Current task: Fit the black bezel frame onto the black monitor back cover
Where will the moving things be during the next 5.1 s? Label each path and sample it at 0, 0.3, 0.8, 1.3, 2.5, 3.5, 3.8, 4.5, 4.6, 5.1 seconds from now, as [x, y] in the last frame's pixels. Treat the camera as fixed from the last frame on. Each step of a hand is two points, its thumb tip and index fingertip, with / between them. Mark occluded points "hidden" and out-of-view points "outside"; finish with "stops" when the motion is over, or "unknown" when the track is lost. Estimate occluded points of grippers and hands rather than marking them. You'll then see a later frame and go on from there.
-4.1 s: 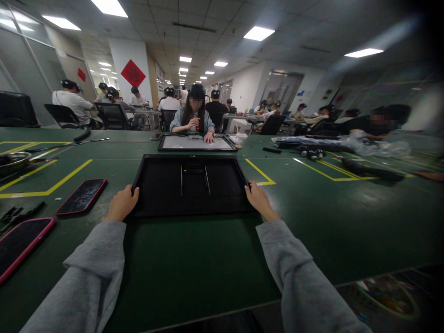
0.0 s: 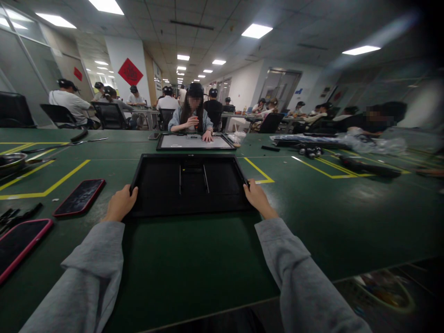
black bezel frame: [189, 184] [189, 184] [189, 180] [189, 163] [189, 172] [189, 184] stops
left hand: [138, 188]/[133, 191] [137, 188]/[132, 190] [135, 185]/[132, 185] [125, 180]/[123, 175] [132, 181]/[128, 177] [138, 189]/[132, 191] stops
right hand: [246, 185]/[247, 182] [246, 185]/[247, 182] [248, 182]/[249, 179] [255, 175]/[258, 169] [252, 178]/[253, 173] [245, 187]/[246, 183] stops

